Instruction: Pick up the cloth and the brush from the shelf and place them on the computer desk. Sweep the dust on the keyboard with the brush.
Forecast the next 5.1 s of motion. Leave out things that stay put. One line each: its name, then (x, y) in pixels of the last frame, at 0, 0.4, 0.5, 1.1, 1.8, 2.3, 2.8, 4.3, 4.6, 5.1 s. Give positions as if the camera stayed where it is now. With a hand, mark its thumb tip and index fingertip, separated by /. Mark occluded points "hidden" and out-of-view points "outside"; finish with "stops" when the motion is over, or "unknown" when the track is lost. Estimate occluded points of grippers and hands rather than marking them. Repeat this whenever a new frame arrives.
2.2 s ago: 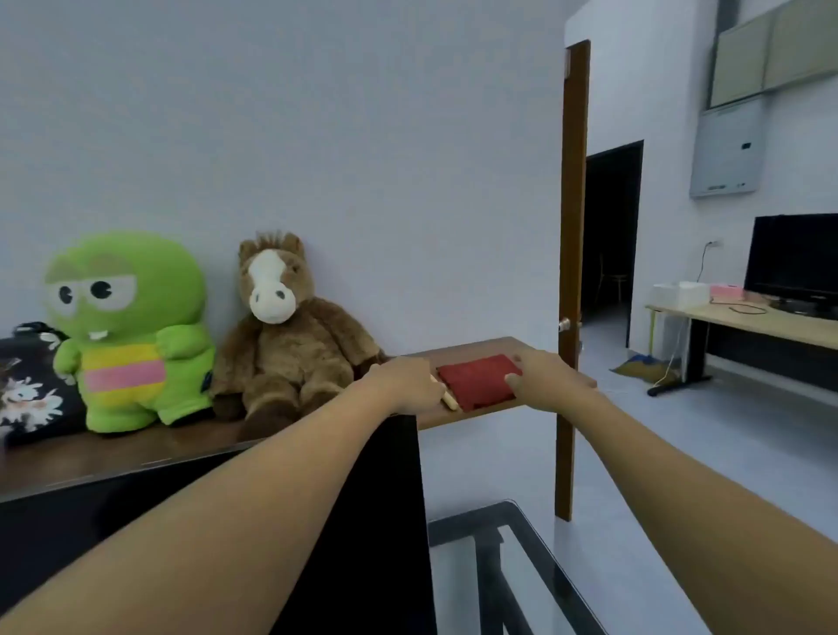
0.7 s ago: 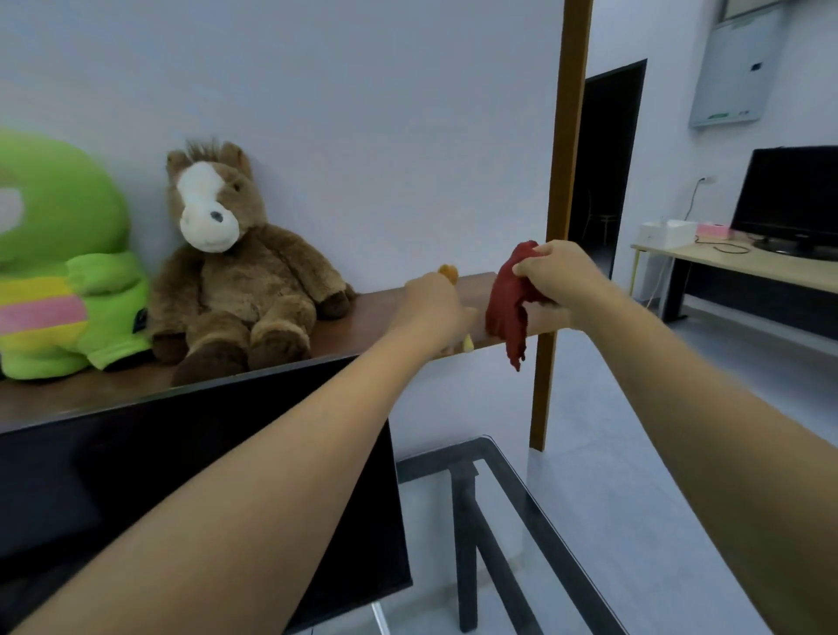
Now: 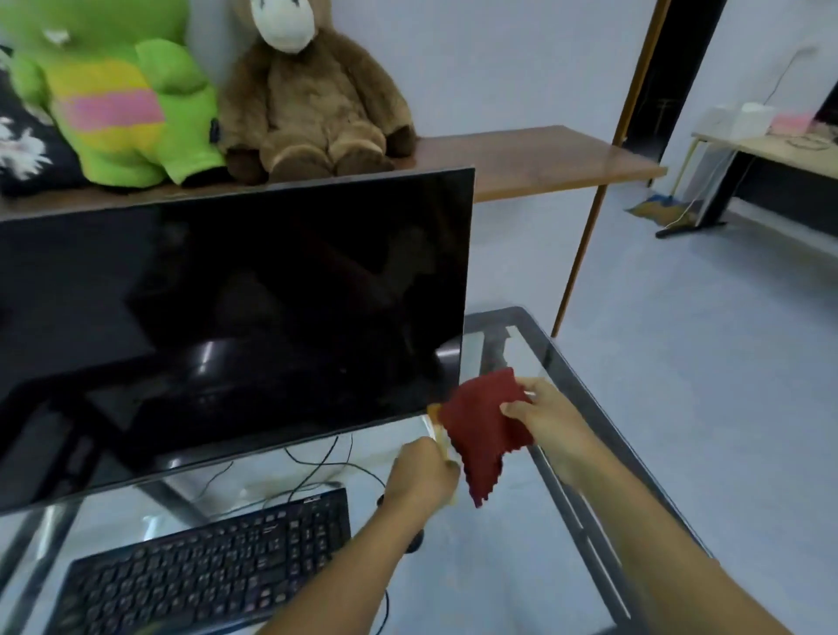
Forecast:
red cloth: (482, 427) (520, 498) (518, 501) (533, 498) (503, 498) stops
small yellow-handled brush: (443, 445) (452, 498) (454, 501) (460, 512) (324, 504) (160, 546) (147, 545) (84, 570) (128, 551) (106, 589)
left hand: (446, 460)/(444, 474) (452, 516)/(452, 528) (454, 516)/(454, 522) (461, 533)/(449, 512) (267, 544)/(275, 544) (82, 632)/(46, 609) outside/(37, 628) outside/(14, 625) outside/(18, 626) outside/(28, 624)
right hand: (506, 410)/(502, 390) (552, 502)/(545, 457) (553, 507)/(548, 456) (509, 508)/(510, 475) (318, 512)/(303, 493) (149, 553)/(141, 549) (143, 548)/(132, 549) (81, 565)/(74, 573) (122, 554)/(114, 560) (107, 581)/(95, 594)

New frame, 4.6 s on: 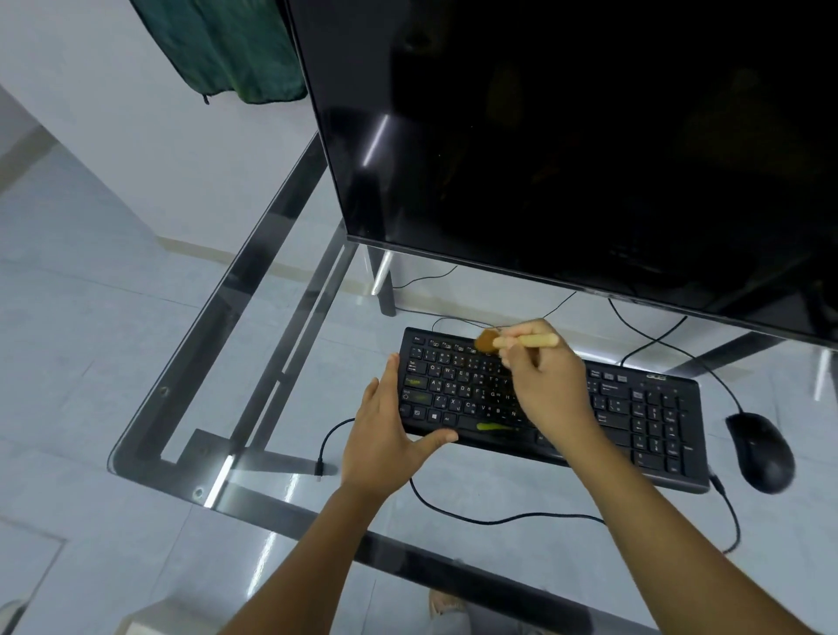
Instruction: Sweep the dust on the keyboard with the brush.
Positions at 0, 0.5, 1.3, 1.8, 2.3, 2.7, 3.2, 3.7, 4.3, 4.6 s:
small yellow-handled brush: (516, 342) (499, 369) (494, 315) (556, 343) (595, 385) (620, 426) (632, 374) (709, 392) (759, 442) (738, 470)
left hand: (461, 430)/(393, 351) (465, 444)/(397, 353) (472, 433)/(416, 341) (498, 432)/(435, 339) (543, 460)/(494, 363) (557, 465)/(514, 364) (597, 458)/(554, 354) (630, 467)/(586, 359) (664, 487)/(634, 366) (653, 491)/(631, 375)
right hand: (509, 341)/(499, 342) (500, 361)/(487, 367) (492, 315)/(481, 319) (554, 340)/(543, 343) (593, 389)/(581, 384) (626, 420)/(614, 416) (637, 370)/(626, 368) (712, 394)/(703, 388) (766, 441)/(755, 440) (757, 457)/(748, 461)

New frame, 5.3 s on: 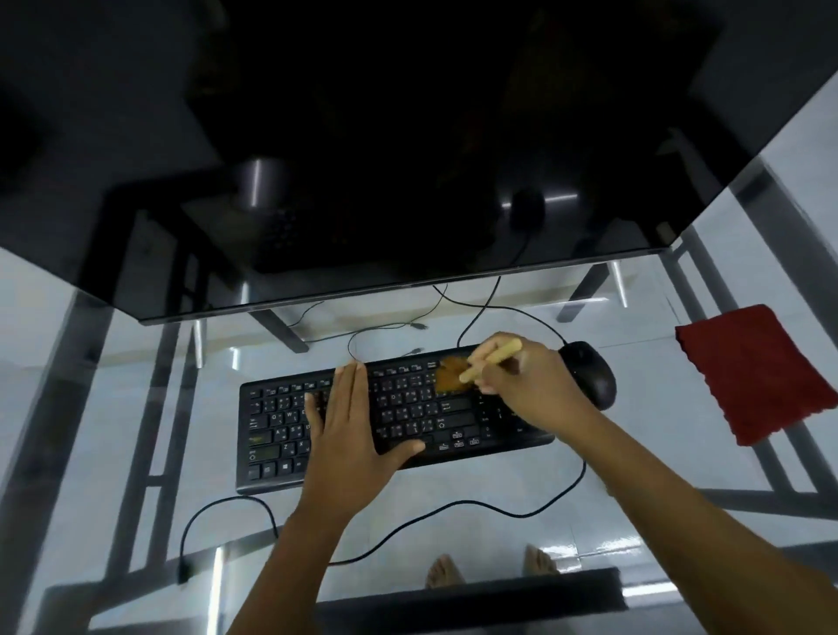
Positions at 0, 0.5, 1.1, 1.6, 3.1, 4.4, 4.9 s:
small yellow-handled brush: (478, 365) (410, 390) (355, 367) (301, 405) (245, 376) (274, 449) (328, 382)
left hand: (426, 438)/(361, 360) (377, 453)/(311, 385) (303, 465)/(230, 406) (303, 482)/(221, 423) (305, 480)/(225, 424) stops
right hand: (489, 355)/(479, 359) (411, 373)/(406, 383) (353, 363)/(347, 371) (301, 395)/(295, 403) (238, 374)/(236, 383) (279, 444)/(259, 444) (329, 380)/(316, 383)

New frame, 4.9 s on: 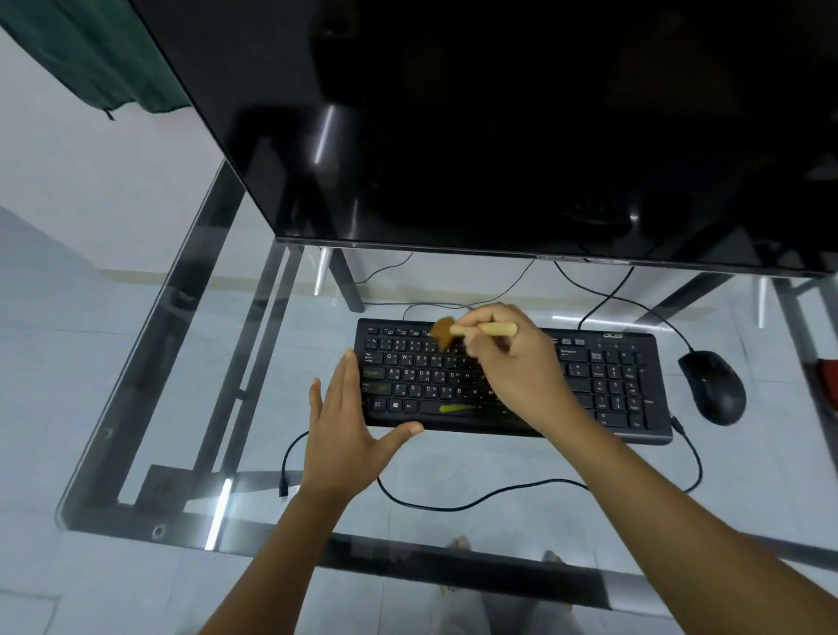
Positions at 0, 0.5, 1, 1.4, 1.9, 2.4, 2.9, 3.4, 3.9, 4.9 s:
small yellow-handled brush: (474, 330) (529, 333) (568, 345) (576, 414) (606, 364) (661, 371) (675, 397) (700, 413) (677, 387) (595, 355)
left hand: (420, 420)/(354, 351) (498, 425)/(442, 327) (523, 428)/(467, 325) (547, 447)/(506, 329) (574, 447)/(531, 336) (619, 432)/(577, 322) (632, 438)/(593, 327) (633, 438)/(594, 327) (602, 429)/(555, 322) (537, 428)/(477, 332)
right hand: (475, 328)/(462, 328) (527, 328)/(515, 331) (567, 351)/(554, 349) (583, 405)/(571, 405) (612, 355)/(603, 357) (673, 363)/(663, 363) (693, 384)/(682, 387) (713, 402)/(704, 406) (688, 374)/(680, 375) (597, 355)/(593, 354)

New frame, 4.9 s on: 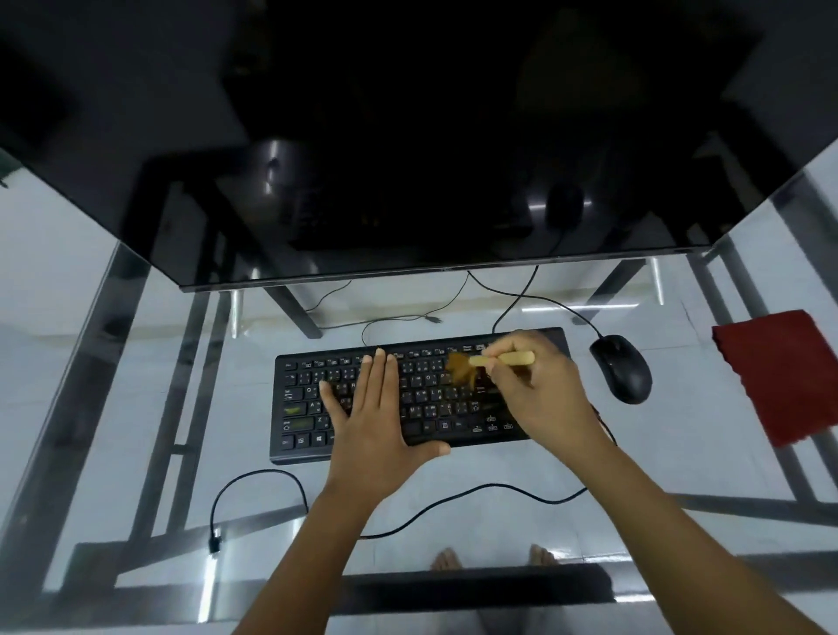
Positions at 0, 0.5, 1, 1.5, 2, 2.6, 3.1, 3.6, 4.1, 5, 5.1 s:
small yellow-handled brush: (490, 361) (463, 358) (421, 349) (353, 416) (356, 353) (317, 375) (370, 376) (444, 355) (503, 353) (628, 363) (685, 367)
left hand: (454, 439)/(389, 353) (407, 434)/(339, 366) (354, 449)/(276, 386) (347, 447)/(265, 391) (346, 447)/(266, 391) (345, 447)/(264, 393) (346, 448)/(268, 392) (412, 444)/(337, 366) (486, 439)/(417, 346) (561, 423)/(500, 335) (594, 414)/(538, 325)
right hand: (493, 360)/(487, 361) (461, 359)/(448, 360) (411, 353)/(397, 352) (347, 413)/(328, 415) (346, 349)/(332, 351) (312, 369)/(298, 370) (364, 371)/(353, 371) (438, 357)/(427, 358) (507, 358)/(491, 358) (646, 370)/(647, 363) (700, 371)/(707, 368)

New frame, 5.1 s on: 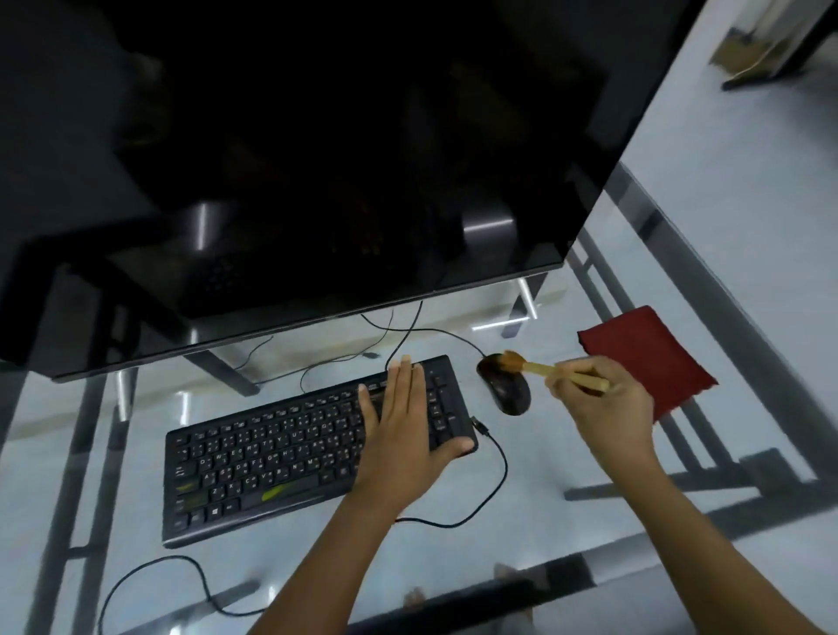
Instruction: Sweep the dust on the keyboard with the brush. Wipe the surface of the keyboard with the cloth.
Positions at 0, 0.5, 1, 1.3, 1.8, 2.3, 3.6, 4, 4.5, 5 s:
red cloth: (647, 360) (647, 360) (646, 356) (597, 335) (379, 402) (379, 420) (426, 390) (436, 402) (398, 456) (433, 391)
small yellow-handled brush: (554, 373) (576, 395) (581, 409) stops
left hand: (473, 433)/(416, 358) (571, 403)/(528, 339) (588, 394)/(550, 342) (531, 394)/(495, 341) (343, 458)/(284, 390) (336, 490)/(291, 386) stops
right hand: (552, 378)/(556, 374) (590, 410)/(605, 414) (623, 354)/(633, 337) (604, 336)/(600, 331) (377, 425)/(371, 406) (353, 445)/(349, 411) (420, 386)/(422, 360) (425, 417)/(418, 382) (399, 477)/(364, 450) (425, 395)/(427, 370)

